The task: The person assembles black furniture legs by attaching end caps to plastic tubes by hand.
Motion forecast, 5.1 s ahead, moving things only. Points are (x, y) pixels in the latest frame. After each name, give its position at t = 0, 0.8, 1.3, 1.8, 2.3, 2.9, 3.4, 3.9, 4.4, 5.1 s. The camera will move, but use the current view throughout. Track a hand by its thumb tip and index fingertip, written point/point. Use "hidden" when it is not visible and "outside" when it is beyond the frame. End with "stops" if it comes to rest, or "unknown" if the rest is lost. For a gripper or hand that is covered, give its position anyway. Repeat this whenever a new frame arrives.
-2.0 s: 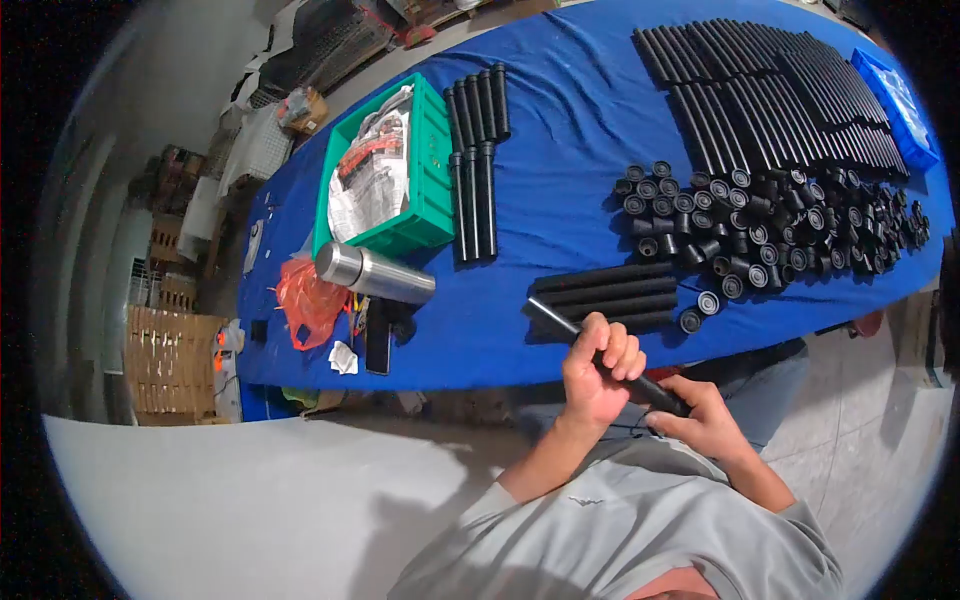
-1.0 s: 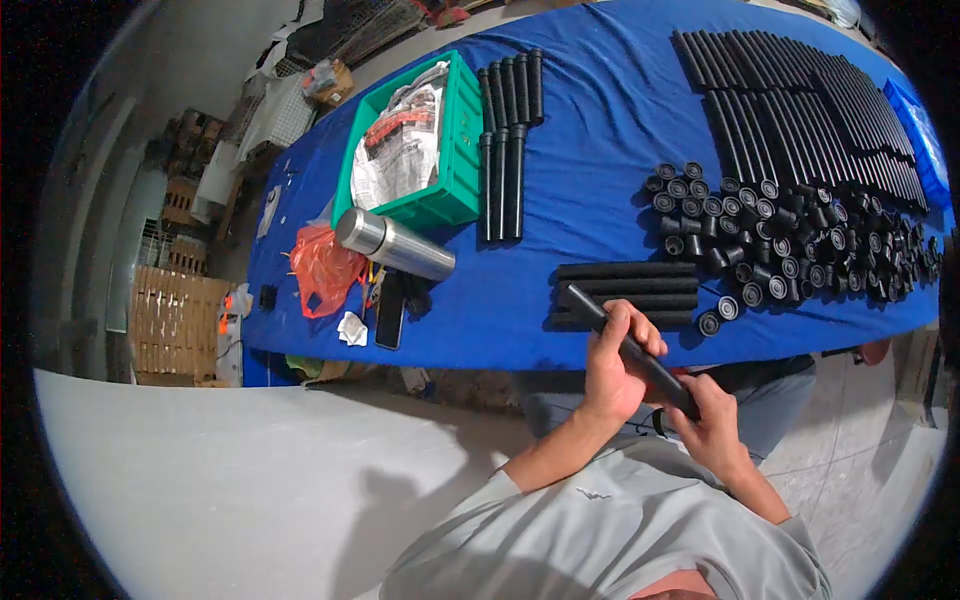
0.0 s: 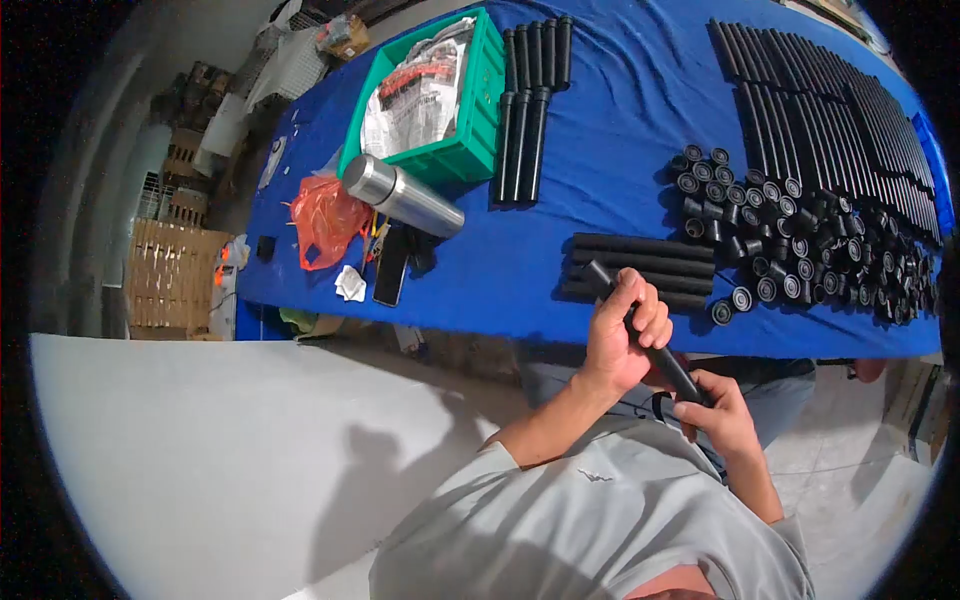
black tube leg with end cap: (650, 336) (637, 335) (640, 332) (662, 339) (563, 144) (554, 140) stops
black plastic tube: (638, 297) (638, 297) (638, 297) (638, 297) (638, 297) (638, 297) (638, 297) (646, 297) (636, 320) (635, 321)
black round end cap: (722, 312) (722, 312) (722, 312) (722, 312) (722, 312) (722, 312) (722, 312) (722, 312) (720, 319) (764, 340)
left hand: (625, 274)/(635, 299) (609, 264)/(619, 290) (606, 251)/(624, 251) (666, 356)/(691, 330) (574, 131)/(559, 98) (565, 129)/(556, 101) (620, 144)/(612, 128) (647, 279)/(653, 243) (644, 332)/(652, 309) (641, 332)/(651, 311)
right hand: (678, 406)/(677, 390) (671, 400)/(674, 378) (676, 400)/(680, 374) (724, 391)/(725, 354) (736, 333)/(746, 336) (741, 332)/(749, 336) (745, 333)/(749, 336) (741, 342)/(752, 330) (721, 347)/(724, 327) (756, 350)/(773, 335)

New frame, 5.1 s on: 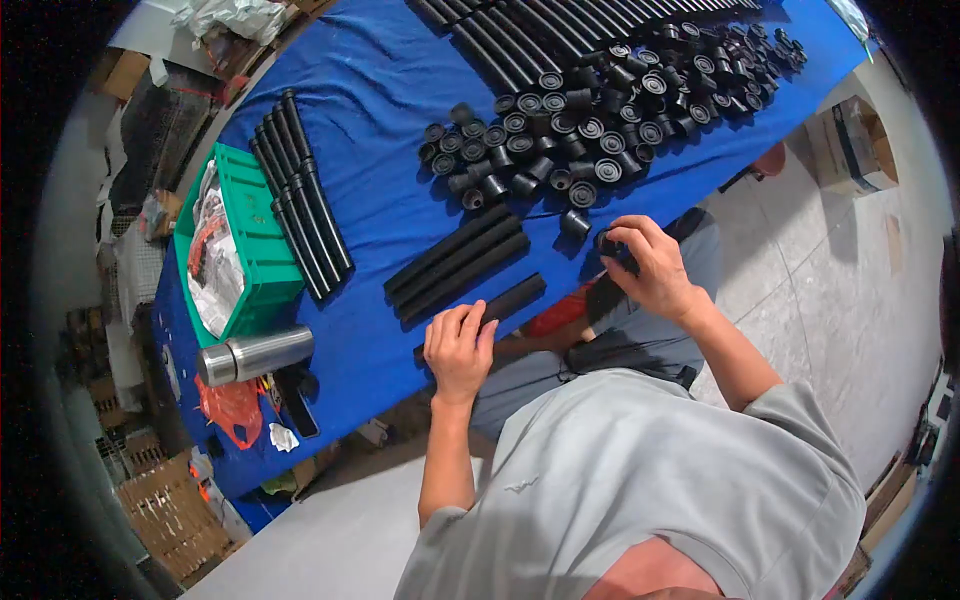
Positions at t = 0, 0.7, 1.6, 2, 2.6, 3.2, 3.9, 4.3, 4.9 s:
black plastic tube: (483, 316) (487, 315) (537, 346) (565, 356) (498, 334) (534, 325) (553, 373) (561, 375) (489, 327)
black round end cap: (609, 244) (635, 205) stops
left hand: (492, 324)/(482, 304) (491, 323)/(484, 301) (519, 372)/(525, 349) (544, 395)/(545, 357) (456, 343)/(468, 324) (527, 330)/(515, 312) (543, 401)/(545, 381) (530, 386)/(534, 368) (502, 344)/(487, 304)
right hand: (609, 259)/(612, 235) (592, 258)/(568, 222) (568, 362)/(544, 317) (571, 377)/(556, 350) (562, 372)/(542, 322) (565, 350)/(558, 320) (562, 388)/(561, 362) (559, 386)/(557, 357) (552, 319)/(560, 280)

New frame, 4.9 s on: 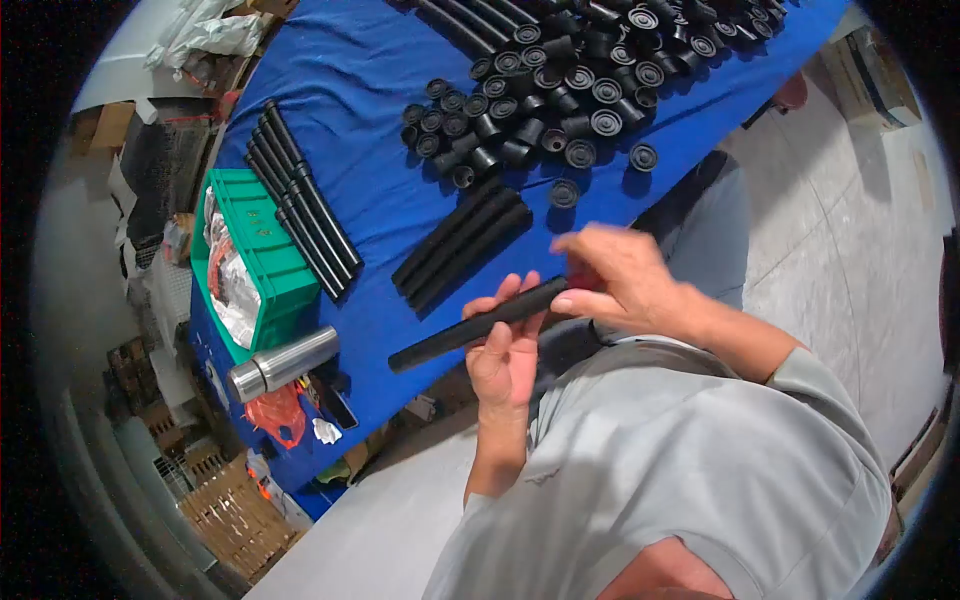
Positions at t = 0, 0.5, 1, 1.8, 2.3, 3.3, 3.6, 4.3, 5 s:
black plastic tube: (480, 324) (457, 350) (467, 342) (469, 341) (476, 333) (494, 327) stops
black round end cap: (564, 193) (562, 215) (565, 307) (565, 311) (571, 301) (589, 298) stops
left hand: (504, 334)/(485, 292) (429, 366)/(443, 334) (491, 340)/(466, 317) (501, 331)/(477, 314) (501, 326)/(484, 306) (473, 337)/(463, 319) (469, 341)/(455, 318) (478, 337)/(463, 314) (485, 337)/(463, 314)
right hand: (553, 304)/(561, 257) (580, 232)/(558, 201) (562, 335)/(545, 298) (559, 329)/(546, 296) (553, 332)/(543, 295) (568, 323)/(564, 291) (563, 331)/(555, 303) (568, 327)/(558, 291) (567, 325)/(557, 292)

